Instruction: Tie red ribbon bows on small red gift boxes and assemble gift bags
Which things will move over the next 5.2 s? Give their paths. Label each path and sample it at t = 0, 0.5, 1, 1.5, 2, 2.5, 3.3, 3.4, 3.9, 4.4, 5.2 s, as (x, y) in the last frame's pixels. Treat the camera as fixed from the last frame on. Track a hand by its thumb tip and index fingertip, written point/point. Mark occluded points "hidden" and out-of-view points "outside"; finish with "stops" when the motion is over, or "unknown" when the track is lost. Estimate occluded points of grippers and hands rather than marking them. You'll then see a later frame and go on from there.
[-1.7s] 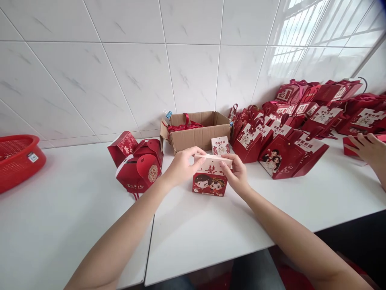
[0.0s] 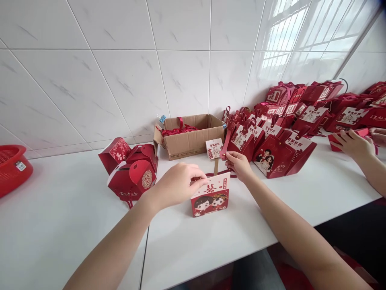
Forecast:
red gift box with cartoon couple: (210, 196) (217, 206) stops
red ribbon: (225, 150) (214, 170) (209, 174) (207, 171) (206, 176) (204, 172) (205, 171) (204, 170) (202, 173) (204, 173) (205, 174)
left hand: (207, 179)/(206, 189) (215, 192)/(214, 199) (215, 193)/(216, 201) (202, 163)/(203, 164) (208, 173)/(210, 176) (200, 169)/(200, 172) (202, 171)/(202, 177) (202, 171)/(202, 175) (202, 174)/(201, 180) (203, 173)/(203, 179) (205, 173)/(205, 178)
right hand: (226, 152)/(223, 157) (219, 164)/(219, 166) (208, 173)/(206, 175) (208, 173)/(210, 172) (209, 177)/(212, 176) (203, 174)/(204, 168) (205, 169)/(210, 179) (205, 169)/(210, 179) (205, 172)/(209, 179) (204, 173)/(210, 181) (208, 175)/(208, 174)

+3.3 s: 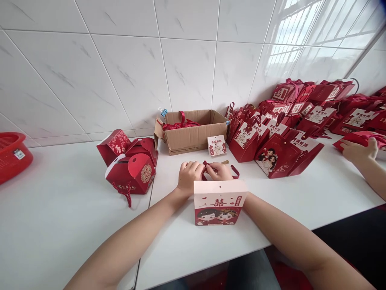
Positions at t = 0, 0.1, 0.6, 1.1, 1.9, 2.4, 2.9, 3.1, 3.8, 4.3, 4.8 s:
red gift box with cartoon couple: (218, 204) (218, 204) (218, 204) (218, 204) (218, 204) (224, 204) (220, 203) (217, 200) (190, 170) stops
red ribbon: (205, 168) (204, 167) (202, 170) (204, 170) (206, 171) (218, 163) (221, 161) (224, 158) (203, 166) (201, 160) (190, 156)
left hand: (202, 168)/(202, 174) (202, 168)/(202, 172) (202, 171)/(201, 177) (203, 170)/(203, 176) (206, 170)/(205, 175) (222, 198)/(224, 171) (221, 195)/(217, 188) (217, 184)/(214, 186) (186, 156)/(185, 159) (187, 156)/(186, 161) (190, 157)/(190, 162)
right hand: (206, 166)/(210, 176) (205, 166)/(210, 176) (205, 169)/(209, 176) (205, 170)/(210, 178) (209, 172)/(209, 171) (218, 159)/(221, 159) (221, 156)/(223, 155) (224, 154)/(227, 153) (207, 170)/(203, 168) (202, 162)/(198, 163) (196, 157)/(193, 161)

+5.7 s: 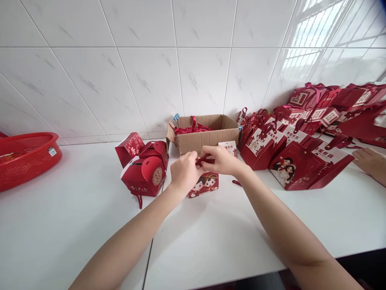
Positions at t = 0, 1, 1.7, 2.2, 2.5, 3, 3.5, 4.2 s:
red gift box with cartoon couple: (204, 180) (202, 179) (198, 186) (198, 184) (192, 173) (190, 156) (181, 158) (195, 196)
red ribbon: (199, 162) (188, 163) (188, 154) (191, 160) (192, 159) (194, 168) (198, 177) (195, 161)
left hand: (203, 165)/(197, 166) (175, 167)/(170, 172) (178, 148)/(186, 141) (187, 157)/(191, 154) (192, 156)/(194, 154) (194, 159)/(200, 156) (190, 169)/(201, 166) (190, 168)/(199, 166)
right hand: (206, 164)/(206, 162) (205, 164)/(203, 162) (199, 172)/(200, 161) (199, 170)/(199, 168) (201, 166)/(198, 167) (206, 162)/(200, 169) (211, 166)/(197, 176) (210, 166)/(207, 174)

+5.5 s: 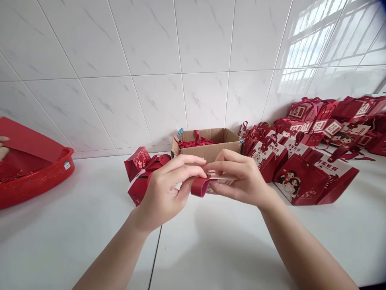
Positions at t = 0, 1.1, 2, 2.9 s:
red gift box with cartoon couple: (211, 184) (205, 184) (207, 193) (196, 207)
red ribbon: (200, 187) (197, 172) (199, 158) (195, 167)
left hand: (193, 178)/(206, 179) (191, 172)/(201, 171) (198, 167)/(195, 161) (198, 165)/(194, 165)
right hand: (209, 184)/(204, 173) (207, 172)/(208, 172) (201, 173)/(209, 168) (192, 182)/(209, 180)

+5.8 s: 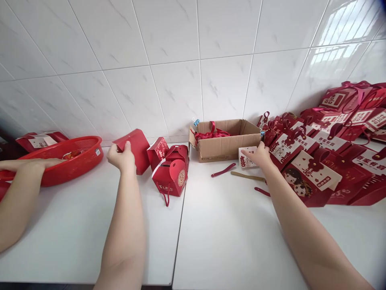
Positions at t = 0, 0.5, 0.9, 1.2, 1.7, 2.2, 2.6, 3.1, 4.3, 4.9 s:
plain red gift bag: (135, 151) (216, 152) (228, 171) (229, 173) (229, 174) stops
white printed card tag: (247, 157) (247, 157) (247, 157) (247, 157) (247, 157) (251, 155) (261, 141) (248, 168) (239, 168) (239, 169)
left hand: (130, 142)/(127, 145) (209, 140)/(205, 134) (226, 157)/(222, 151) (225, 159)/(225, 151) (224, 158)/(222, 160) (224, 159)/(222, 158) (224, 159)/(222, 159) (222, 158)/(221, 161) (226, 158)/(220, 150) (225, 159)/(222, 154)
right hand: (240, 151)/(260, 141) (249, 127)/(246, 114) (240, 154)/(233, 139) (239, 156)/(235, 155) (255, 141)/(252, 142) (248, 160)/(256, 152) (257, 144)/(258, 133) (248, 166)/(244, 155) (232, 158)/(228, 162) (231, 160)/(230, 165)

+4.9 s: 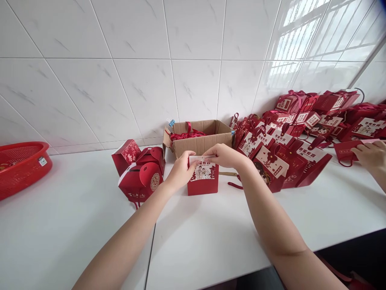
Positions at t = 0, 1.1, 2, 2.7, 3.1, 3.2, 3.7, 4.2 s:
plain red gift bag: (203, 177) (203, 177) (188, 188) (187, 213) (187, 213) (187, 213) (187, 213) (188, 193)
white printed card tag: (203, 168) (206, 166) (191, 180) (185, 204) (185, 204) (185, 204) (185, 204) (191, 181)
short red ribbon: hidden hidden (210, 165) (202, 168) (204, 170) (204, 169) (199, 170) (214, 160)
left hand: (198, 160)/(196, 155) (201, 158)/(198, 161) (187, 173)/(182, 175) (179, 194)/(181, 195) (179, 195)/(184, 194) (179, 195)/(184, 194) (180, 194)/(184, 193) (188, 171)/(185, 174)
right hand: (203, 161)/(203, 166) (210, 163)/(209, 158) (235, 171)/(229, 164) (191, 177)/(191, 171) (192, 174)/(191, 177) (194, 173)/(191, 175) (199, 172)/(196, 174) (206, 151)/(203, 150)

